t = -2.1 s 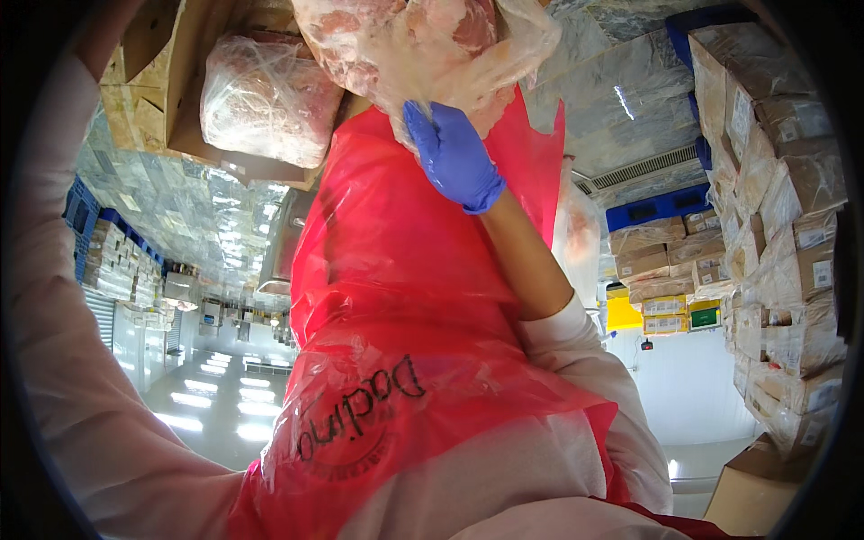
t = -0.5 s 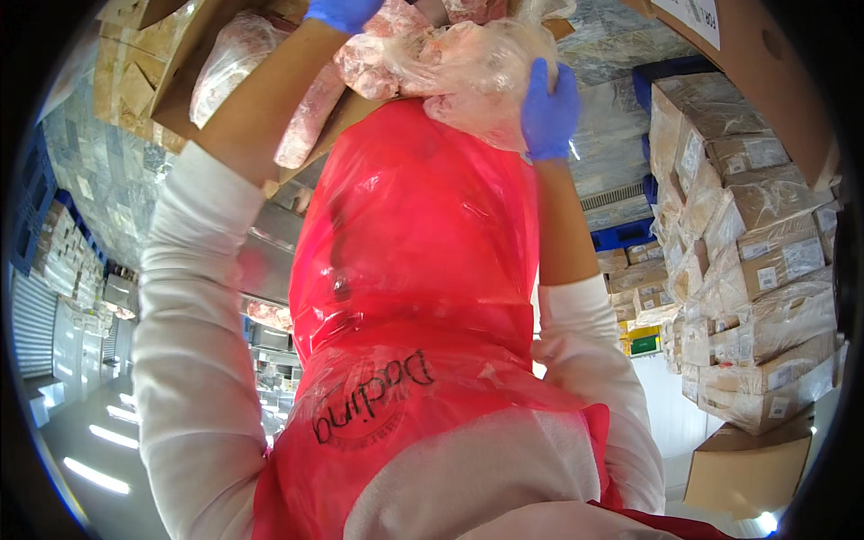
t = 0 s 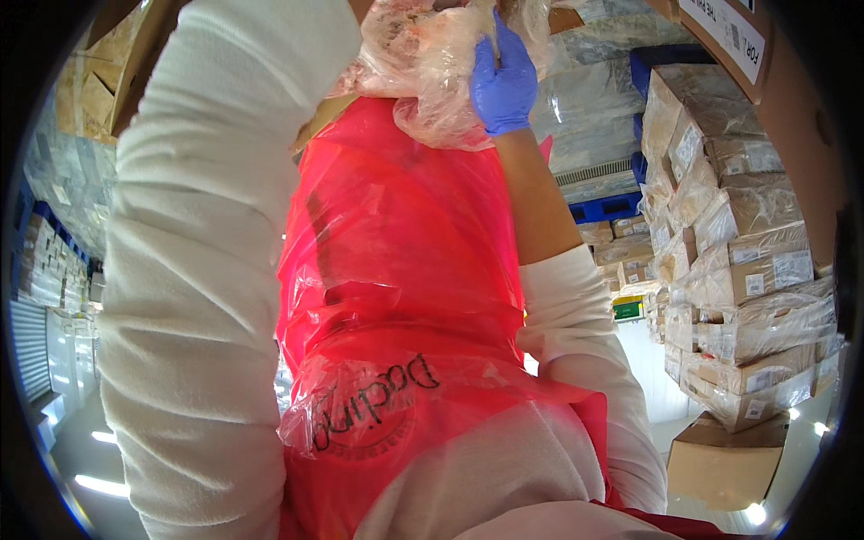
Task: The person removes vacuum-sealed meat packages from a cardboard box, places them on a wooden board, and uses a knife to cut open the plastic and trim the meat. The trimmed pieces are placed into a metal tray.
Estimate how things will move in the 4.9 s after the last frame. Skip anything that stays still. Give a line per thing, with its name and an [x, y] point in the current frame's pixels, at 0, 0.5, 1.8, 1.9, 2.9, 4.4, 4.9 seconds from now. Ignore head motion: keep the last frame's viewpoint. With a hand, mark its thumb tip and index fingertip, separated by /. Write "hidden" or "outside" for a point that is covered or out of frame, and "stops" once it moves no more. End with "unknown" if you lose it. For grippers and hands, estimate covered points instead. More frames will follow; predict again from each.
black-handled knife: hidden hidden hidden hidden [338, 91] [147, 276] [241, 275]
large raw pork cut: [412, 43] [362, 58] [383, 37] [382, 37] [344, 16] [221, 128] [291, 114]
clear plastic meat wrapper: [456, 78] [441, 79] [448, 73] [445, 75] [453, 68] outside outside
left hand: outside outside outside outside [349, 139]/[315, 167] [132, 331]/[139, 327] [223, 332]/[250, 324]
right hand: [476, 41]/[489, 18] [473, 49]/[483, 31] [473, 45]/[481, 25] [469, 48]/[476, 28] [453, 75]/[461, 60] unknown

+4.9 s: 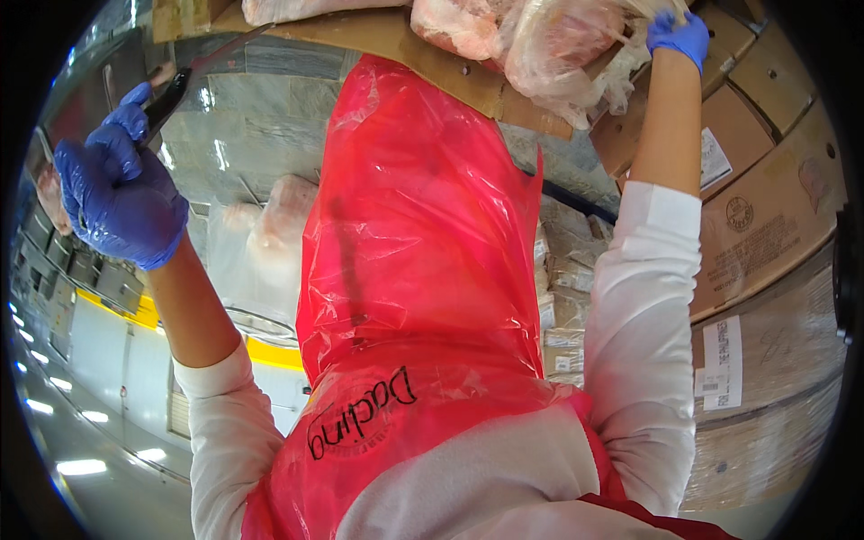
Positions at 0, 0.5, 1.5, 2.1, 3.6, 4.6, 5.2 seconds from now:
black-handled knife: [181, 81] [176, 138] [241, 52] outside outside [632, 0] outside
large raw pork cut: [506, 34] [501, 17] [501, 13] [567, 6] outside stops
clear plastic meat wrapper: [591, 61] [724, 26] outside outside [689, 69] [695, 71] [687, 73]
left hand: [71, 154]/[114, 175] [95, 194]/[129, 194] [147, 70]/[174, 75] outside outside outside outside

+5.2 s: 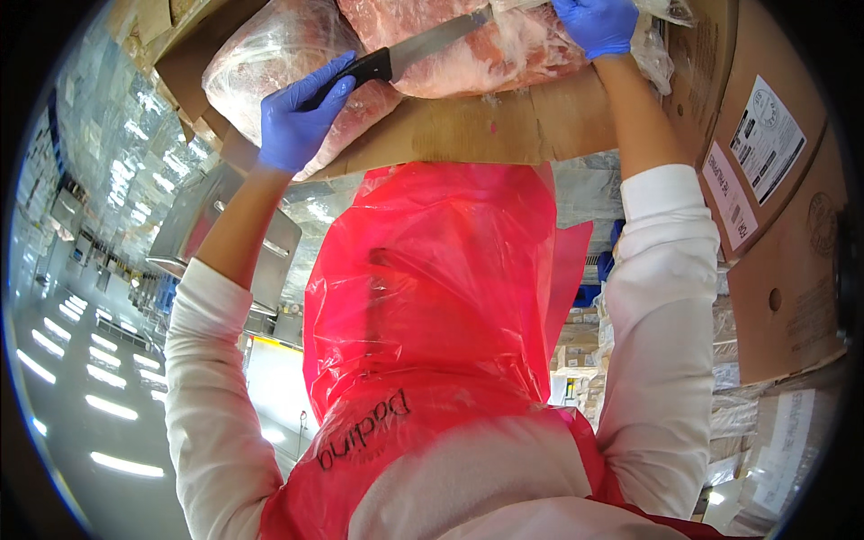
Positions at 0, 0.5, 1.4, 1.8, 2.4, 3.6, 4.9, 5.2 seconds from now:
black-handled knife: [393, 61] [393, 48] [407, 44] [392, 57] [373, 86] [447, 3] [423, 67] [416, 89]
clear plastic meat wrapper: [651, 30] [636, 13] [656, 21] [648, 33] outside outside outside outside
left hand: [351, 84]/[347, 58] [355, 61]/[355, 39] [368, 61]/[357, 56] [345, 79]/[327, 83] [331, 119]/[318, 120] [401, 9]/[402, 1] [404, 103]/[400, 64] [403, 136]/[394, 84]
right hand: outside outside outside/[598, 2] outside/[581, 14] outside outside outside outside

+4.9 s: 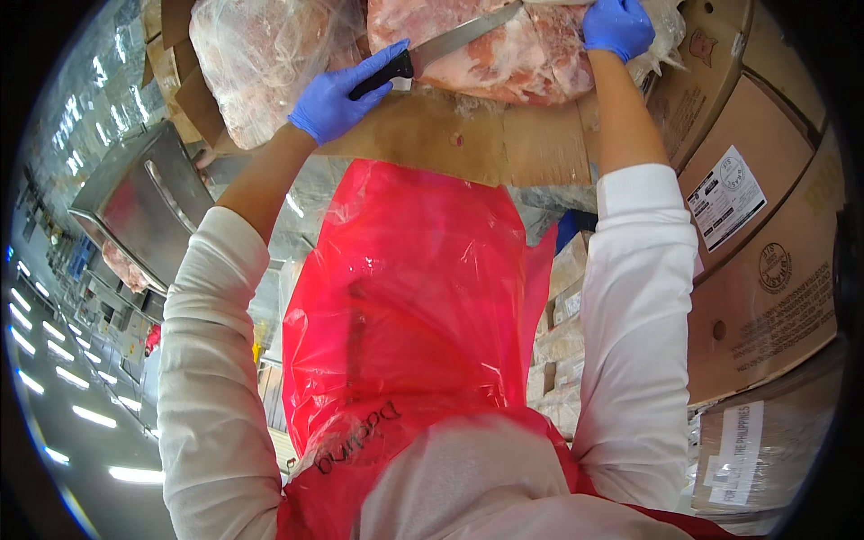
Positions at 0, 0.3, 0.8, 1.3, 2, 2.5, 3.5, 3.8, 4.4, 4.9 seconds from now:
black-handled knife: [421, 57] [418, 71] [365, 53] [344, 27] [358, 35] [377, 22] [432, 28] [421, 21] [481, 8] [444, 18]
clear plastic meat wrapper: [660, 32] [660, 21] [617, 3] outside stops
left hand: [387, 88]/[402, 45] [385, 117]/[398, 60] [329, 114]/[335, 40] [302, 84]/[313, 22] [314, 93]/[325, 26] [329, 75]/[349, 16] [396, 55]/[406, 22] [385, 38]/[394, 15] [460, 35]/[433, 33] [415, 35]/[399, 31]

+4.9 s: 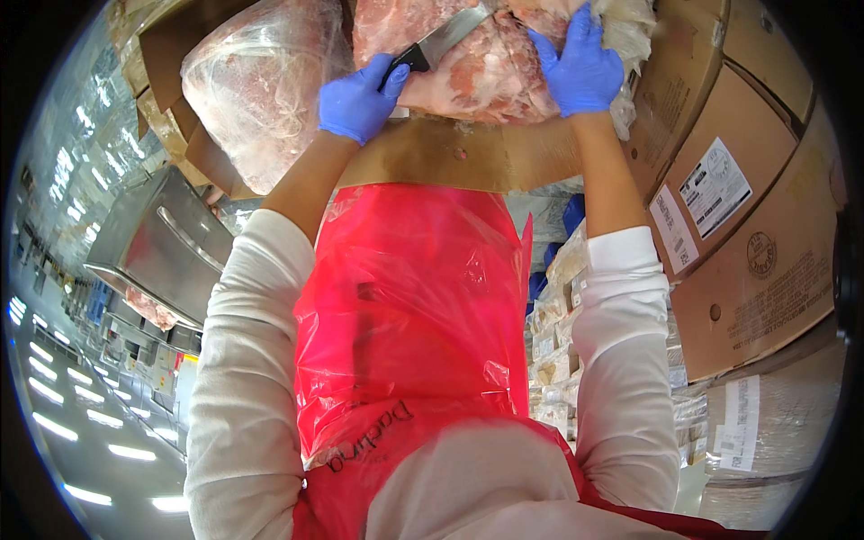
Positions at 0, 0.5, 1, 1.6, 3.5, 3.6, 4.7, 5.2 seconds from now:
black-handled knife: [429, 50] [432, 80] [456, 47] [479, 108] [375, 106] [375, 104] [399, 114] [381, 111]
left hand: [405, 71]/[389, 68] [397, 123]/[422, 55] [422, 86]/[442, 35] [477, 154]/[472, 144] [375, 149]/[368, 133] [375, 149]/[368, 133] [387, 165]/[375, 137] [370, 162]/[368, 100]
right hand: [536, 33]/[583, 5] [550, 22]/outside [541, 22]/outside [541, 23]/outside [512, 18]/outside [512, 16]/outside [533, 4]/[517, 1] [512, 8]/[520, 10]

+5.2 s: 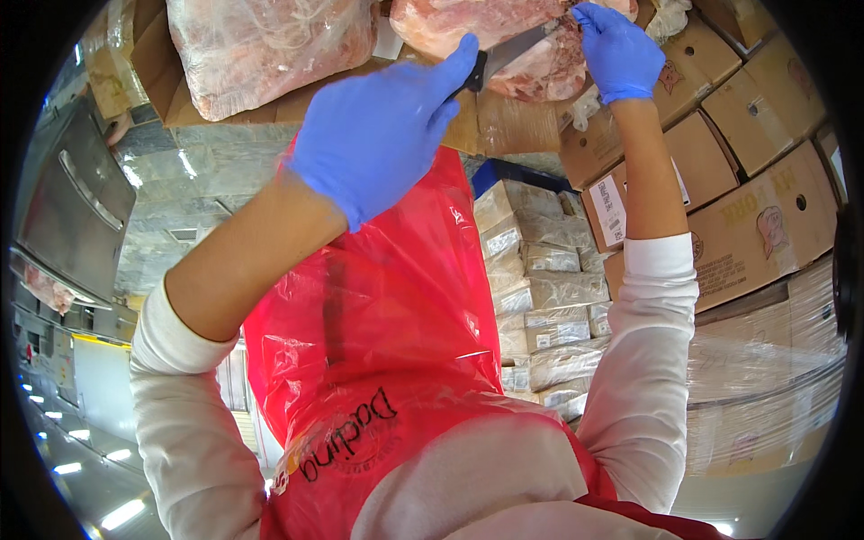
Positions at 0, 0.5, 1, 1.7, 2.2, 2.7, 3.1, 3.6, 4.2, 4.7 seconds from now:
black-handled knife: [490, 62] hidden hidden [463, 32] [499, 47] [475, 50] [468, 41] [543, 101] [479, 89] [453, 108]
left hand: [444, 105]/[482, 45] [590, 169]/[518, 85] [564, 135]/[560, 95] [418, 43]/[459, 7] [458, 69]/[479, 43] [426, 64]/[446, 33] [421, 52]/[445, 26] [535, 139]/[524, 98] [451, 115]/[445, 84] [394, 159]/[417, 95]
right hand: [582, 16]/[584, 19] [584, 11]/[586, 16] [583, 12]/[579, 17] [588, 21]/[582, 17] [590, 30]/[591, 22] [585, 9]/[587, 3] [590, 11]/[591, 6] [598, 16]/[594, 14] [580, 33]/[577, 31] [688, 25]/[676, 22]

